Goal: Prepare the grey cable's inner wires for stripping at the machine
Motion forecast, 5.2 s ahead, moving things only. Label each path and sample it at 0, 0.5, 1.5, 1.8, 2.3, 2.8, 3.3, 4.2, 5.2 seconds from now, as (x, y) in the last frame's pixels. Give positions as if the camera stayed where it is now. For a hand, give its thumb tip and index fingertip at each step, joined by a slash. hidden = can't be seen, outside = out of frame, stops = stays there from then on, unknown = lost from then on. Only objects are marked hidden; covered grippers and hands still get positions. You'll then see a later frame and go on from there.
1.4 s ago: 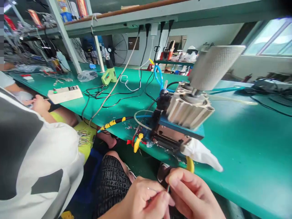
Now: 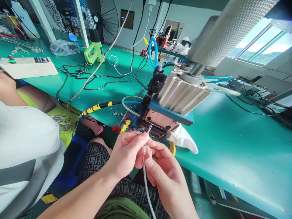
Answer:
grey cable with coloured inner wires: (145, 170) (144, 169) (147, 170) (148, 172) (148, 176) (150, 177) (148, 172) (146, 191) (150, 189)
left hand: (148, 132)/(154, 146) (148, 130)/(153, 144) (149, 127)/(151, 143) (150, 130)/(154, 142) (151, 143)/(157, 157) (153, 146)/(157, 161) (151, 145)/(155, 157) (154, 166)/(157, 178) (154, 165)/(157, 183)
right hand: (148, 154)/(146, 143) (147, 151)/(144, 141) (147, 148)/(145, 136) (145, 158)/(146, 159) (145, 179)/(146, 188) (145, 178)/(147, 188) (145, 173)/(144, 180) (159, 159)/(157, 166) (161, 158)/(157, 165)

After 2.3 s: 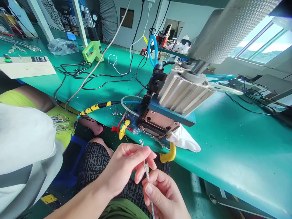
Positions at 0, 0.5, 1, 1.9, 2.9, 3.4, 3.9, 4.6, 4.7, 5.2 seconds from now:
grey cable with coloured inner wires: (148, 178) (149, 179) (148, 174) (146, 195) (150, 192) (153, 190) (150, 185) (143, 187) (144, 185) (144, 177)
left hand: (151, 145)/(157, 158) (153, 147)/(157, 163) (150, 147)/(155, 159) (154, 168)/(157, 180) (154, 166)/(157, 185) (159, 168)/(155, 182) (154, 160)/(154, 175) (150, 160)/(146, 179) (149, 159)/(146, 179) (146, 143)/(142, 166)
right hand: (145, 181)/(145, 190) (144, 180)/(147, 190) (144, 175)/(144, 182) (159, 161)/(157, 168) (161, 160)/(157, 167) (157, 158)/(157, 168) (156, 154)/(154, 166) (153, 150)/(153, 163) (152, 148)/(152, 161) (150, 144)/(145, 150)

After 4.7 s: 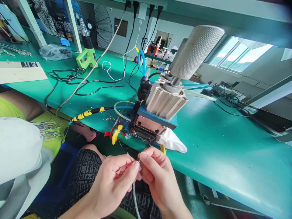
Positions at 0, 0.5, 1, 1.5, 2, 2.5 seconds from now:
grey cable with coloured inner wires: (134, 187) (134, 180) (136, 174) stops
left hand: (139, 161)/(137, 182) (137, 147)/(133, 169) (138, 135)/(139, 150) (139, 130)/(140, 145) (140, 130)/(140, 145) (139, 131)/(139, 141)
right hand: (142, 151)/(143, 164) (140, 147)/(136, 154) (137, 146)/(134, 144) (136, 144)/(134, 139) (136, 144)/(134, 138) (135, 157)/(137, 157)

